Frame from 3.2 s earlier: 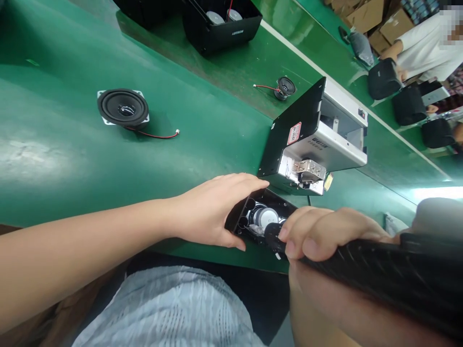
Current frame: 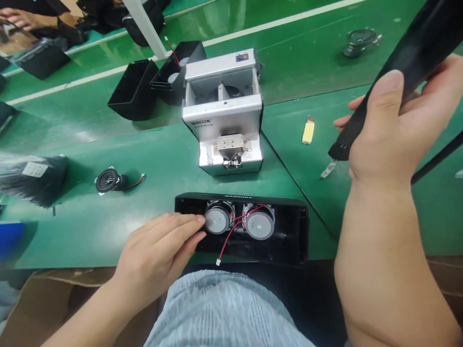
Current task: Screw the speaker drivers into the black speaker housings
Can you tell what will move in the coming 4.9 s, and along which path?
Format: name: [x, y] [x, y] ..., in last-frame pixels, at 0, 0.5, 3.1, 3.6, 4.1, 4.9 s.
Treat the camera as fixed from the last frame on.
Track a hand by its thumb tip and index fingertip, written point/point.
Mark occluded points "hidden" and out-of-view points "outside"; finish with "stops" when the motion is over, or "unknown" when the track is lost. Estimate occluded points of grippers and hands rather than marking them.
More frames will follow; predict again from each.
black electric screwdriver: [398, 82] [424, 45] hidden [368, 95] [372, 89] [325, 93]
black speaker housing with two drivers: [242, 229] [243, 218] [28, 73] stops
black speaker housing: [134, 90] [134, 90] [134, 90] [116, 62] [177, 269] [139, 277]
speaker driver with red wire: [109, 180] [109, 180] [109, 180] [109, 180] [109, 180] [79, 195]
left hand: [197, 233]/[206, 224] [207, 240]/[187, 179] [136, 74]/[116, 66] [123, 72]/[119, 72] [154, 286]/[169, 233] [7, 188]/[85, 178]
right hand: [380, 84]/[399, 70] [370, 94]/[396, 77] unknown

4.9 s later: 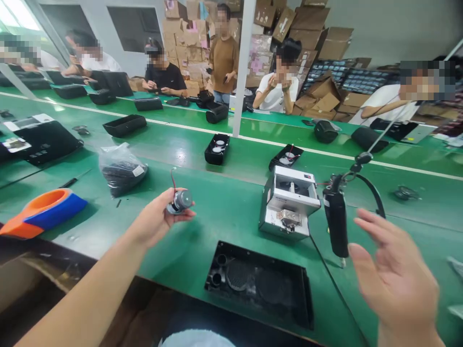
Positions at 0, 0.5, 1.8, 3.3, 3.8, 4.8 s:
black electric screwdriver: [336, 220] [336, 220] [336, 220] [401, 214] [363, 196] [325, 171]
black speaker housing: [259, 283] [259, 283] [254, 274] [243, 252] stops
speaker driver with red wire: [179, 201] [277, 282] [272, 281] [264, 261] [263, 267] [265, 270]
left hand: [175, 186]/[188, 192] [291, 274]/[294, 269] [232, 293]/[247, 244] [260, 261]/[263, 261] [249, 266]/[258, 266] [250, 270]/[261, 264]
right hand: [344, 240]/[353, 216] [267, 325]/[278, 274] [275, 299]/[267, 275] [385, 222]/[384, 213] [462, 174]/[388, 168] [357, 180]/[315, 172]

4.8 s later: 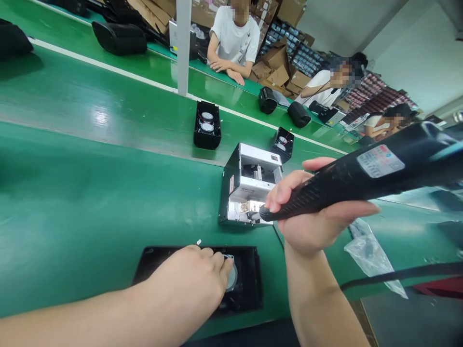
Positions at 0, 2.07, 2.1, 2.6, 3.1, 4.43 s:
black electric screwdriver: [362, 178] [306, 227] [306, 226] [311, 225] [311, 230] [400, 181]
right hand: [405, 197]/[306, 165] [368, 253]/[304, 202] [366, 252]/[305, 201] [371, 246]/[307, 200] [350, 252]/[297, 205] [439, 203]/[322, 164]

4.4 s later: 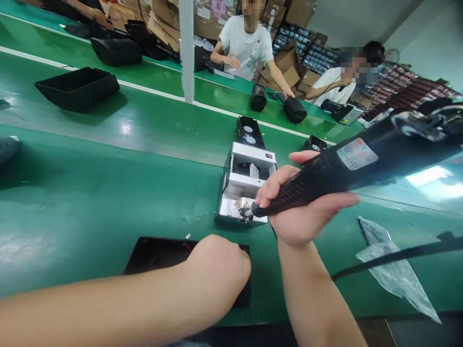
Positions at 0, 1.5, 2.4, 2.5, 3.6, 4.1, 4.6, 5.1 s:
black electric screwdriver: [347, 166] [288, 230] hidden hidden [305, 163] [318, 240] [300, 262] [285, 282]
right hand: [391, 188]/[295, 157] [348, 250]/[278, 199] unknown

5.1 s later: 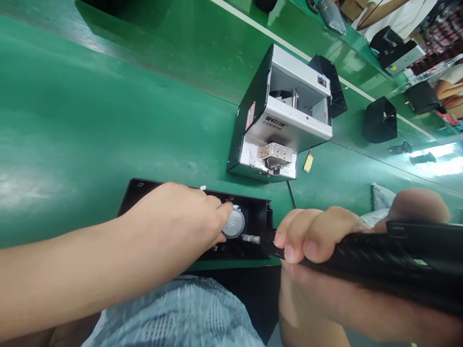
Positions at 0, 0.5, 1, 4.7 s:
black electric screwdriver: [376, 258] [379, 266] [378, 301] [302, 193]
left hand: [216, 230]/[221, 216] [218, 233]/[221, 211] [217, 234]/[222, 212] [186, 259]/[209, 250]

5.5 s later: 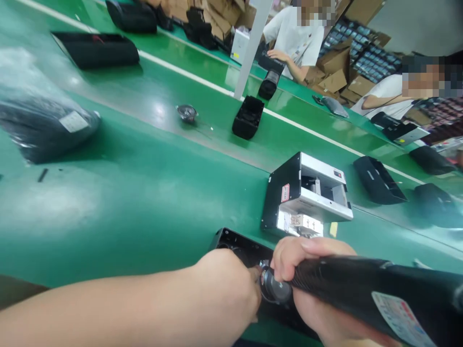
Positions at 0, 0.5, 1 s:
black electric screwdriver: [358, 285] [364, 290] outside
left hand: [238, 316]/[236, 315] [234, 288]/[238, 288] [235, 158]/[228, 147]

